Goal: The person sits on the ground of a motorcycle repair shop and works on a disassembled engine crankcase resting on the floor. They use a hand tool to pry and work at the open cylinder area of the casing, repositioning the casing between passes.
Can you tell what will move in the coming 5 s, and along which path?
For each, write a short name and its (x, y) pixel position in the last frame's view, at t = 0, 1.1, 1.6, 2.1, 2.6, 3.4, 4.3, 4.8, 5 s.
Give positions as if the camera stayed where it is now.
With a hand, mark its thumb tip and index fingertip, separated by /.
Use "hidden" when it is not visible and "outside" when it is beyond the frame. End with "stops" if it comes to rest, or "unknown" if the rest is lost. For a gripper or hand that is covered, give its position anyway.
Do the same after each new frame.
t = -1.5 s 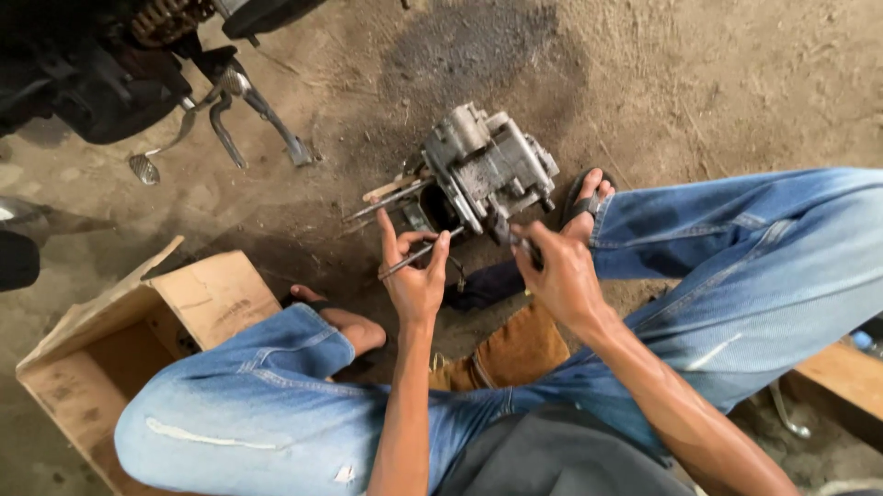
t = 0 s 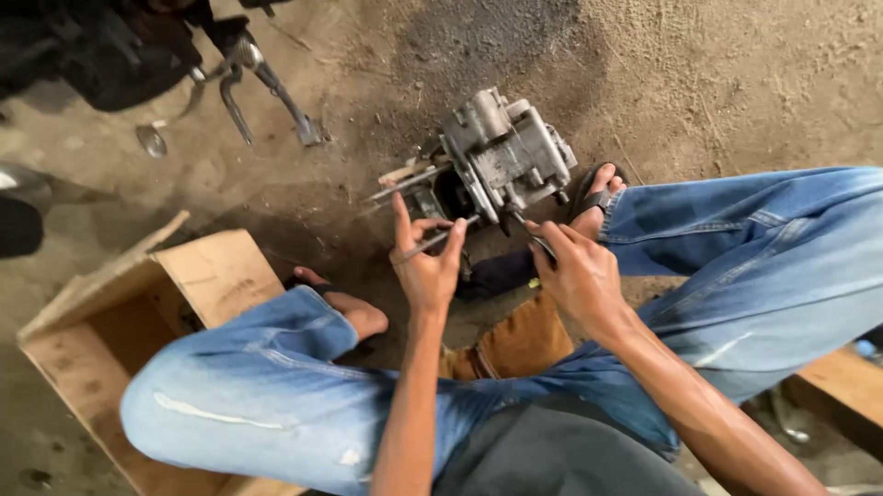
silver engine crankcase with long studs: (497, 161) (492, 166) (494, 165) (493, 165) (489, 160) (471, 169) stops
slim metal hand tool: (535, 237) (543, 210) (546, 193) (549, 206) (556, 218) (555, 207) (565, 196) (557, 199) (550, 200)
left hand: (460, 223)/(392, 189) (449, 226)/(381, 192) (450, 226)/(382, 193) (447, 227)/(382, 194) (441, 221)/(377, 190) (409, 223)/(357, 190) (406, 229)/(356, 198) (408, 229)/(356, 197) (414, 226)/(358, 200)
right hand: (533, 248)/(532, 226) (533, 216)/(533, 180) (546, 201)/(541, 187) (525, 218)/(523, 194) (559, 239)/(557, 216) (545, 216)/(544, 193) (565, 202)/(566, 182) (558, 203)/(554, 179) (556, 212)/(548, 190)

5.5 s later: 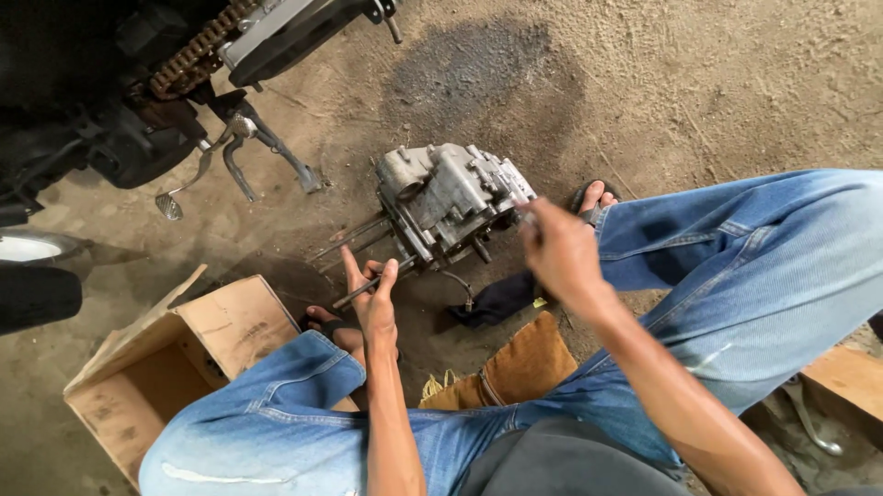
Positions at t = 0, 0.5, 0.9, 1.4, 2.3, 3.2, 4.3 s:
right hand: (531, 227)/(527, 207) (528, 237)/(526, 215) (524, 227)/(522, 211) (520, 223)/(523, 209) (534, 224)/(534, 207) (521, 221)/(507, 193) (538, 215)/(538, 199)

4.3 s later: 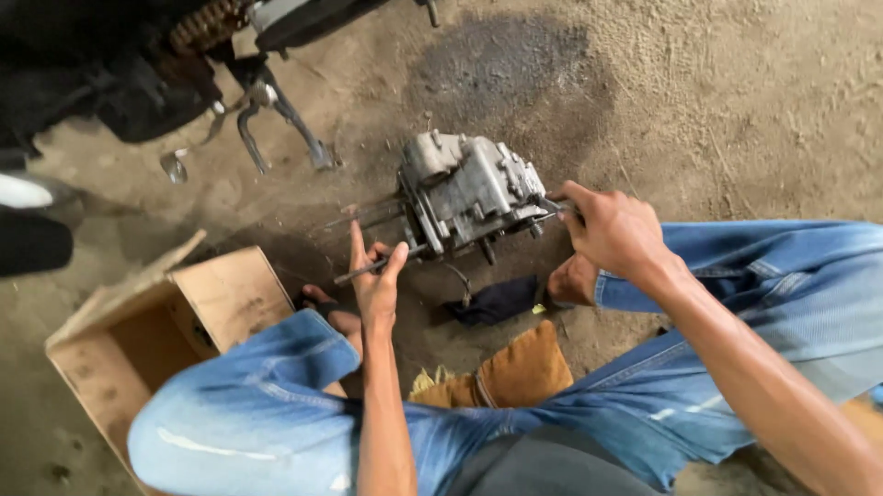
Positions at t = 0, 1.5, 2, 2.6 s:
right hand: (560, 218)/(561, 202) (555, 218)/(543, 197) (559, 213)/(556, 187) (559, 218)/(559, 198)

